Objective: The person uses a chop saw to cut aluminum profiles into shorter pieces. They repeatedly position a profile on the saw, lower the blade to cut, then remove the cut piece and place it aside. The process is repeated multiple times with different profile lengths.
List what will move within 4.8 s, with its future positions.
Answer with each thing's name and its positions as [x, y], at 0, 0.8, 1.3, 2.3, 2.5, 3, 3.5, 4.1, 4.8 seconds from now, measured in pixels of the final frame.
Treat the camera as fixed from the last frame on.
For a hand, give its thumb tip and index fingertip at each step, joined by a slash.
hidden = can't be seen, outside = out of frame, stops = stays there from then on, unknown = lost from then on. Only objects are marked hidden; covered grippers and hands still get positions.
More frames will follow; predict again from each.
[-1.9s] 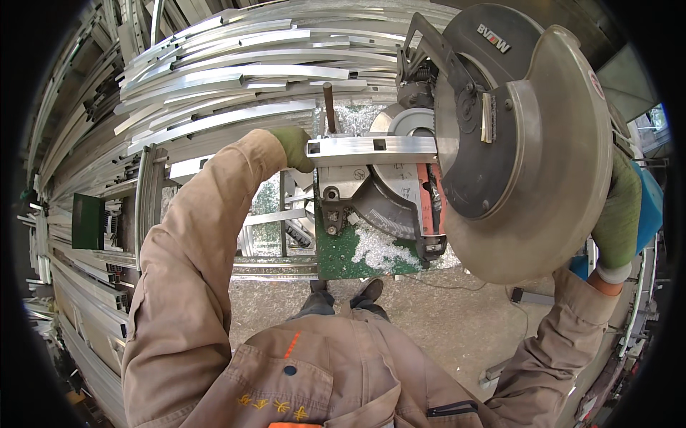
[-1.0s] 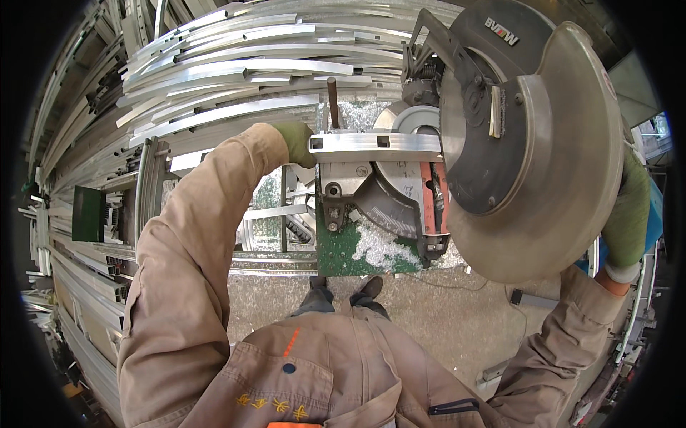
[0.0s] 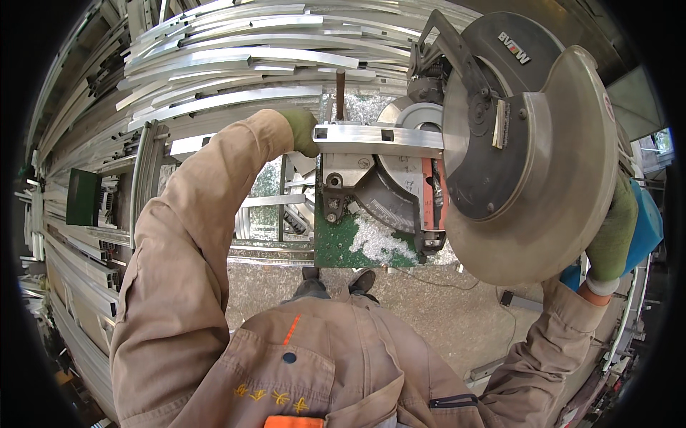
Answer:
right hand: [581, 191]/[595, 161] [570, 197]/[584, 174] [573, 196]/[585, 170] [573, 196]/[586, 168] [571, 199]/[586, 170] [572, 197]/[586, 170] [572, 198]/[587, 170] [569, 201]/[585, 175] [561, 211]/[577, 190]

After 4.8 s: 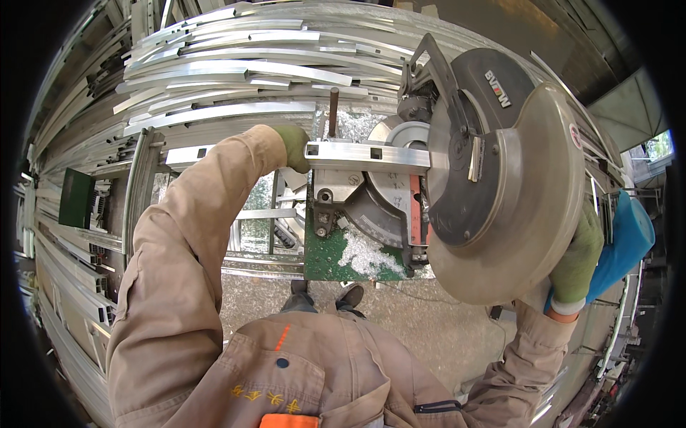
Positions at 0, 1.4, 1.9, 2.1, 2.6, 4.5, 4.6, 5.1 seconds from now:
chop saw head with blade guard: [504, 174] [485, 191] [500, 120] [499, 99] [497, 84] [499, 94] stops
aluminum profile with square holes: [324, 153] [322, 153] [280, 190] [277, 216] [275, 250] [270, 300] [268, 297] [272, 267]
aluminum profile with square holes: [326, 165] [324, 165] [289, 204] [289, 231] [294, 260] [290, 302] [287, 299] [289, 272]
short aluminum offcut: hidden hidden hidden [547, 250] [547, 250] [453, 168] [465, 176] [531, 259]
left hand: [302, 169]/[297, 157] [299, 172]/[292, 158] [256, 235]/[255, 210] [260, 272]/[260, 243] [277, 309]/[276, 285] [288, 347]/[279, 329] [290, 344]/[283, 326] [283, 326]/[286, 303]
right hand: [544, 223]/[560, 202] [514, 250]/[528, 229] [582, 118]/[594, 91] [583, 92]/[599, 76] [584, 68]/[609, 42] [497, 180]/[495, 181] [508, 190]/[506, 188] [540, 304]/[538, 297]

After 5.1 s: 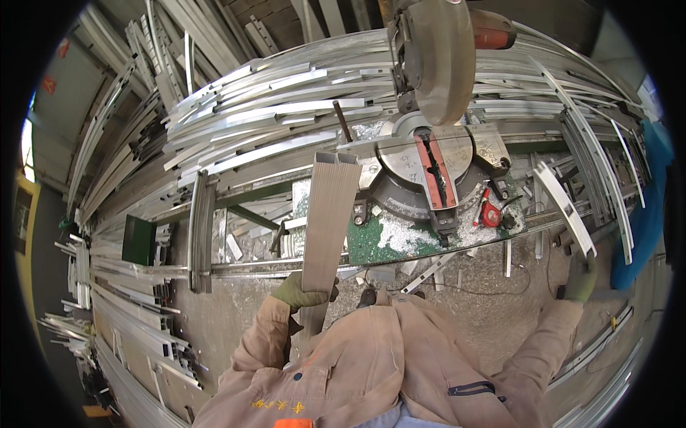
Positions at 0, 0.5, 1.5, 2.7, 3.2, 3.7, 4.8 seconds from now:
aluminum profile with square holes: [316, 248] [338, 252] [355, 268] [364, 253] [375, 248] [376, 229] [416, 238]
aluminum profile with square holes: [331, 250] [350, 260] [368, 275] [375, 263] [374, 238] [374, 221] [416, 224]
short aluminum offcut: [565, 208] [578, 215] hidden hidden hidden hidden hidden
left hand: [329, 298]/[333, 282] [334, 288]/[330, 268] [350, 306]/[343, 281] [358, 294]/[358, 274] [350, 277]/[339, 250] [289, 245]/[254, 231] [294, 246]/[293, 230]
right hand: [588, 253]/[585, 247] [586, 256]/[586, 251] [441, 209]/[413, 191] [397, 214]/[405, 190] [401, 213]/[402, 205] [553, 193]/[533, 182] [577, 228]/[563, 211]

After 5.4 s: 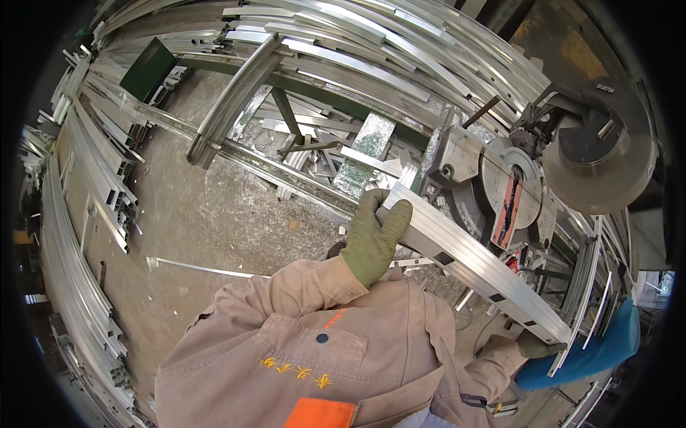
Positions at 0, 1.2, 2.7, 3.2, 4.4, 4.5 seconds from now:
aluminum profile with square holes: [472, 273] [462, 273] [476, 265] [479, 263] [467, 226] [466, 226]
left hand: [407, 204]/[394, 197] [411, 213]/[391, 185] [440, 285]/[432, 266] [452, 284]/[435, 274] [422, 242]/[415, 215] [421, 242]/[414, 215]
right hand: [565, 346]/[569, 321] [560, 343]/[560, 321] [515, 255]/[514, 242] [514, 249]/[508, 240] [511, 220]/[500, 217] [509, 220]/[499, 217]

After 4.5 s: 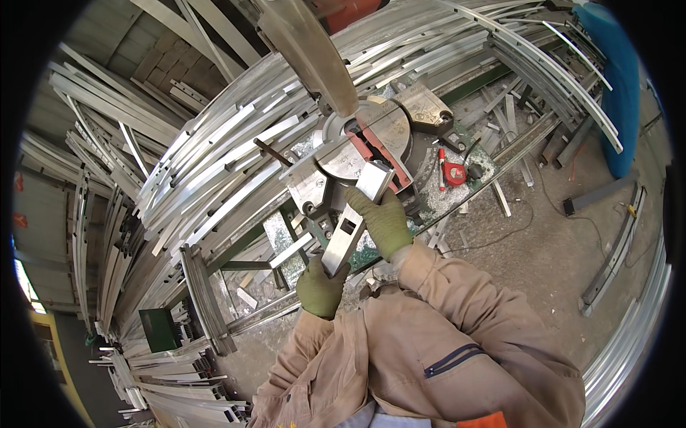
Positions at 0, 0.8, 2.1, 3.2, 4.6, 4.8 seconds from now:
aluminum profile with square holes: [348, 225] [346, 222] [373, 247] [468, 259] [530, 137] [528, 133]
aluminum profile with square holes: hidden hidden [366, 242] [237, 264] [234, 274] [234, 274]
long aluminum profile with holes: [552, 64] [552, 64] [552, 64] [552, 64] [562, 74] [547, 67]
left hand: [348, 266]/[323, 259] [329, 269]/[308, 248] [351, 314]/[335, 294] [237, 265]/[237, 273] [555, 235]/[542, 234] [570, 228]/[561, 231]
right hand: [348, 190]/[356, 189] [352, 188]/[356, 188] [385, 223]/[377, 221] [498, 231]/[493, 230] [611, 140]/[615, 135] [604, 136]/[607, 129]

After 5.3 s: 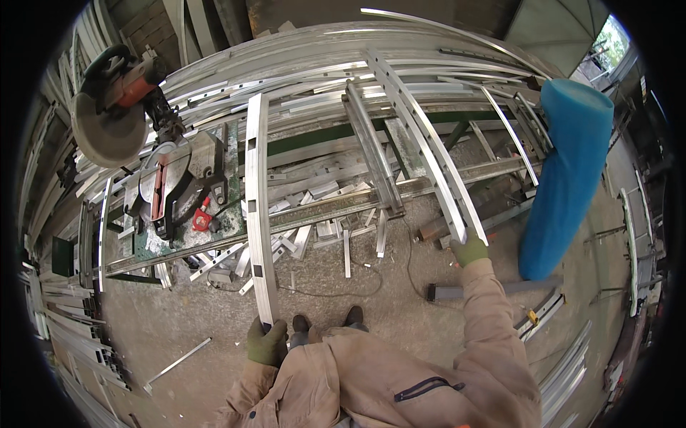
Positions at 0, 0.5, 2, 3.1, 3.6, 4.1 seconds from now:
aluminum profile with square holes: [257, 207] [239, 217] [271, 283] [274, 261] [349, 346] [354, 405]
long aluminum profile with holes: [434, 139] [433, 139] [410, 207] [357, 221] [437, 159] [444, 195]
left hand: [282, 323]/[277, 318] [279, 330]/[273, 324] [286, 355]/[290, 317] [283, 354]/[277, 299] [297, 391]/[300, 335] [301, 413]/[314, 370]
right hand: [453, 244]/[466, 231] [462, 220]/[479, 211] [388, 273]/[351, 260] [302, 296]/[289, 264] [287, 347]/[293, 309] outside/[293, 343]

